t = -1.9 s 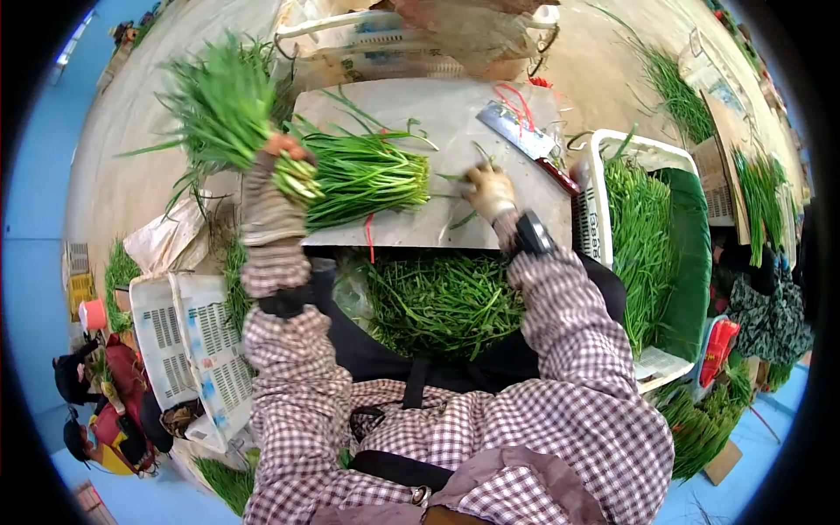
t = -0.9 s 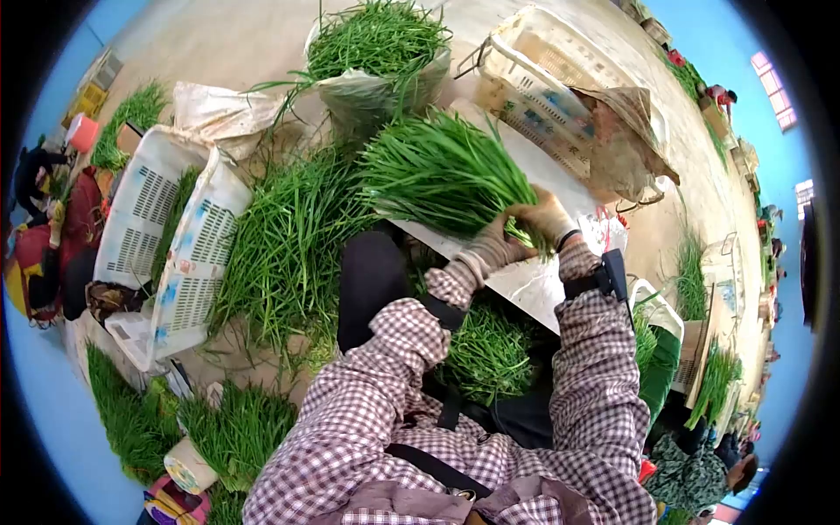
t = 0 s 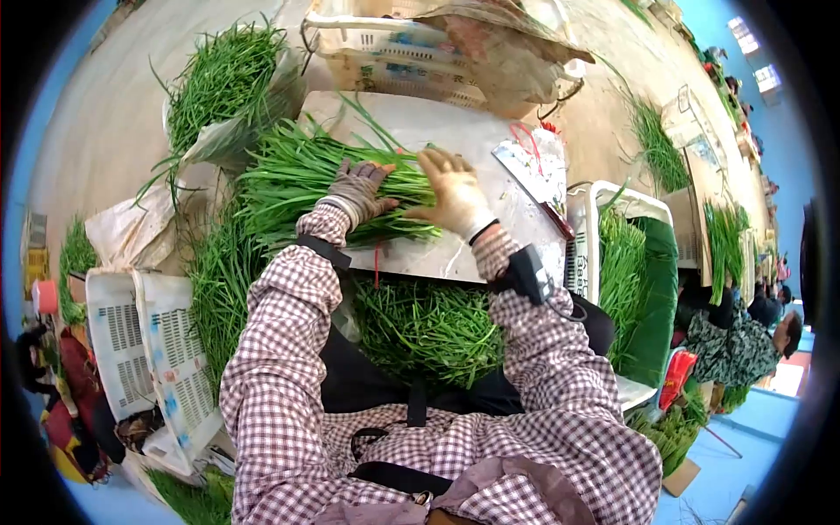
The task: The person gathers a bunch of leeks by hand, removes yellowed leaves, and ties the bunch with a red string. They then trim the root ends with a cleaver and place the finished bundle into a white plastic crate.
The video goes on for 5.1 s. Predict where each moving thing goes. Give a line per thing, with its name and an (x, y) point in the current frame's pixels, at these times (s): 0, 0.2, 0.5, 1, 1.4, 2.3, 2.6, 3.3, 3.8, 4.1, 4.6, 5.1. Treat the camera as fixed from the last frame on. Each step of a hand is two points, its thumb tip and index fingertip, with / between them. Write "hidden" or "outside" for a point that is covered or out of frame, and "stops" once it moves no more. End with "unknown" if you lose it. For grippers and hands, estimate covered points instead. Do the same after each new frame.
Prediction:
large bunch of green leeks: (335, 186) (331, 180) (340, 188) (331, 189) (332, 187) (333, 187) (328, 185) (339, 207) (338, 204) stops
red tying string: (378, 262) (378, 262) (378, 262) (378, 262) (378, 262) (378, 262) (378, 262) (393, 206) (408, 251) (407, 252) (405, 242) (404, 241)
left hand: (395, 205)/(388, 163) (388, 229)/(386, 171) (376, 239)/(386, 176) (372, 228)/(384, 176) (370, 216)/(387, 169) (375, 234)/(386, 172) (375, 227)/(386, 174) (401, 228)/(397, 180) (403, 237)/(399, 184) (403, 242)/(398, 185) (400, 225)/(407, 177) (400, 228)/(393, 185)
right hand: (408, 214)/(418, 152) (403, 230)/(412, 172) (409, 167)/(416, 151) (393, 180)/(396, 180) (391, 181)/(392, 181) (401, 230)/(394, 177) (399, 231)/(393, 182) (397, 216)/(396, 210) (421, 176)/(417, 167) (418, 173)/(418, 172) (416, 189)/(411, 188) (407, 194)/(403, 190)

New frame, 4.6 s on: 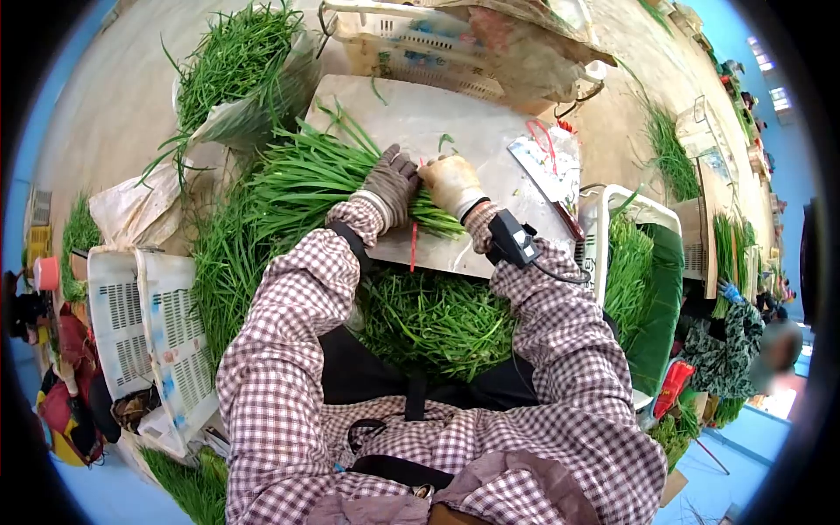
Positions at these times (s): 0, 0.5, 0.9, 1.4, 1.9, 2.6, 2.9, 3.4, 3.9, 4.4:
red tying string: (415, 234) (414, 233) (414, 227) (428, 195) (421, 184) (421, 190) (421, 190) (426, 199) (422, 191) (425, 206)
right hand: (430, 180)/(424, 179) (420, 185)/(415, 181) (449, 205)/(448, 191) (427, 203)/(430, 202) (419, 197)/(428, 198) (419, 206)/(426, 205) (421, 200)/(428, 201) (421, 210)/(430, 207) (420, 205)/(428, 202) (435, 217)/(438, 219)

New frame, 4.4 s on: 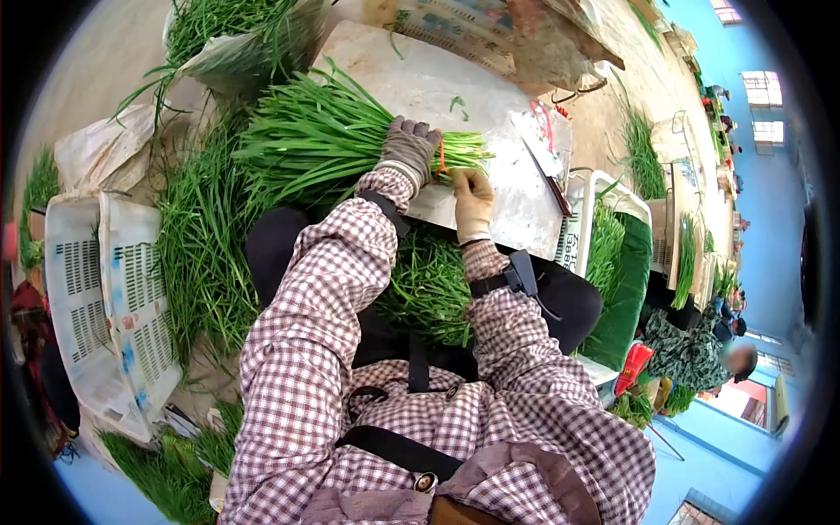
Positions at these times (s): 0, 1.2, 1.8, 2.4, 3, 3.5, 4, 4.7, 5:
large bunch of green leeks: (349, 138) (347, 142) (348, 140) (340, 136) (336, 141) (349, 146) (381, 135) (376, 136) (373, 137)
red tying string: (442, 159) (437, 154) (441, 157) (426, 147) (429, 163) (427, 165) (433, 179) (418, 200) (411, 218)
left hand: (426, 171)/(435, 129) (421, 162)/(428, 134) (426, 161)/(435, 132) (416, 185)/(428, 127) (417, 171)/(422, 134) (416, 181)/(422, 136) (444, 175)/(440, 125) (437, 193)/(438, 141) (438, 195)/(444, 139)
right hand: (450, 171)/(453, 174) (438, 167)/(439, 174) (446, 183)/(448, 182) (440, 147)/(432, 152) (438, 127)/(436, 133) (413, 199)/(416, 203) (462, 215)/(471, 201) (524, 163)/(537, 150) (545, 190)/(549, 179)

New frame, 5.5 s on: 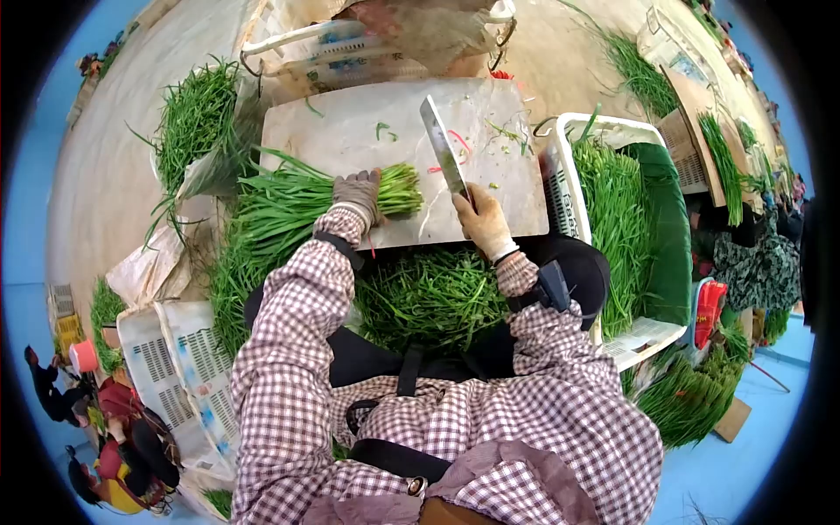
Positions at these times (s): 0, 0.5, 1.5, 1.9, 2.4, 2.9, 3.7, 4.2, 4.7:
large bunch of green leeks: (315, 203) (311, 204) (316, 205) (320, 205) (311, 202) (310, 207) (317, 201) (303, 213) (202, 244)
red tying string: (373, 236) (380, 232) (383, 232) (386, 237) (381, 234) (381, 234) (364, 228) (363, 209) (208, 262)
cleaver with red-brown handle: (445, 151) (454, 180) (417, 185) (409, 188) (393, 156) (412, 199) (403, 184) (440, 149) (414, 253)
spare red string: (458, 147) (452, 150) (475, 155) stops
left hand: (386, 220)/(375, 172) (385, 214)/(375, 173) (384, 211)/(376, 176) (383, 210)/(377, 177) (385, 217)/(377, 178) (387, 215)/(371, 179) (374, 218)/(365, 180) (373, 235)/(366, 182) (201, 252)/(175, 227)
right hand: (455, 197)/(458, 193) (475, 209)/(474, 208) (430, 234)/(440, 228) (419, 233)/(435, 232) (407, 183)/(417, 185) (425, 245)/(437, 245) (419, 217)/(428, 217) (442, 157)/(446, 155) (458, 244)/(450, 241)

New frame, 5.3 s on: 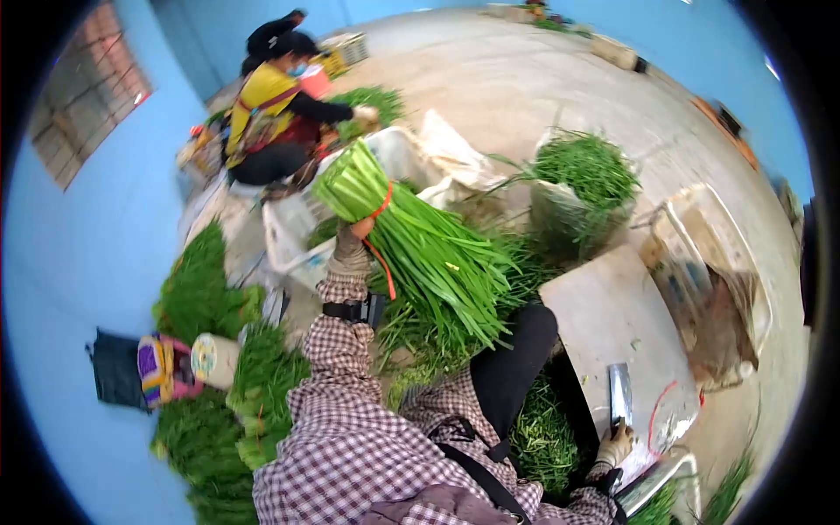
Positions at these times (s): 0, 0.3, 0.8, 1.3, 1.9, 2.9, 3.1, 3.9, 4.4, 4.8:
large bunch of green leeks: (417, 245) (388, 324) (299, 408) (284, 390) hidden hidden hidden hidden hidden hidden
red tying string: (379, 214) (339, 312) (262, 405) hidden hidden hidden hidden hidden hidden hidden
cleaver with red-brown handle: (619, 398) (621, 397) (622, 401) (622, 401) (622, 401) (637, 401) (650, 402) (659, 404) stops
single thin leek stalk: (672, 429) (672, 429) (672, 429) (672, 429) (672, 429) (677, 411) (678, 416) (707, 447) hidden hidden
left hand: (369, 217)/(376, 194) (320, 302)/(331, 299) (253, 403)/(259, 422) (365, 357)/(342, 354) (597, 310)/(602, 292) (623, 432)/(636, 422) (636, 431)/(647, 422) (646, 431)/(657, 423) (637, 361)/(641, 359) (596, 379)/(598, 370)
right hand: (610, 433)/(625, 418) (629, 417)/(639, 404) (639, 359)/(643, 346) (649, 386)/(653, 374) outside (671, 423)/(670, 425) (687, 416)/(693, 412) (695, 466)/(693, 465) (616, 483)/(627, 471) (628, 502)/(652, 489)

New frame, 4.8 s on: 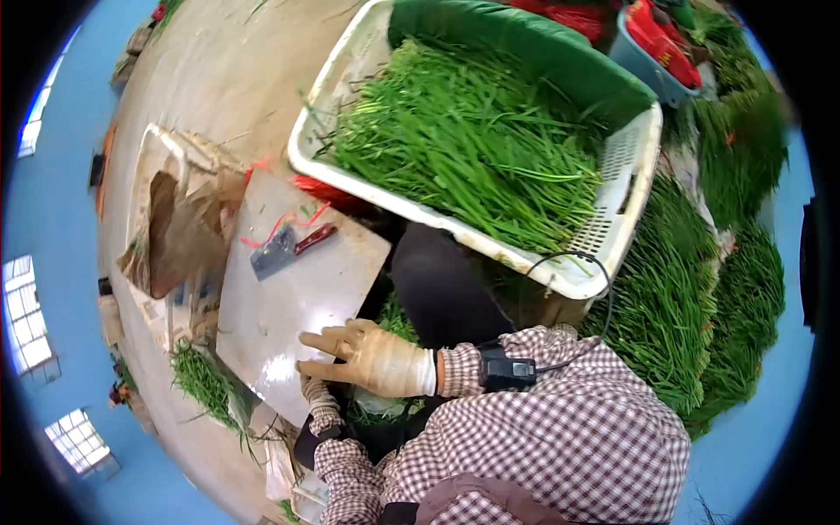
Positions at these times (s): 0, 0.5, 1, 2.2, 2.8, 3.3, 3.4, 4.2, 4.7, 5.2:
handful of untrimmed leeks: hidden (494, 215) (494, 215) (460, 195) (478, 205) (492, 218) (503, 222) (459, 284) (265, 336) (214, 427)
left hand: (315, 361)/(309, 355) (310, 354)/(299, 348) (311, 361)/(304, 356) (312, 367)/(308, 362) (315, 368)/(311, 362) (314, 325)/(307, 311) (323, 312)/(316, 294) (523, 242)/(527, 244) (281, 361)/(312, 321) (237, 442)/(233, 417)
right hand: (354, 380)/(319, 368) (592, 224)/(593, 197) (524, 243)/(540, 214) (511, 246)/(530, 215) (516, 248)/(535, 229) (523, 255)/(535, 236) (528, 257)/(538, 234) (527, 307)/(543, 255) (584, 238)/(581, 217) (565, 183)/(565, 174)

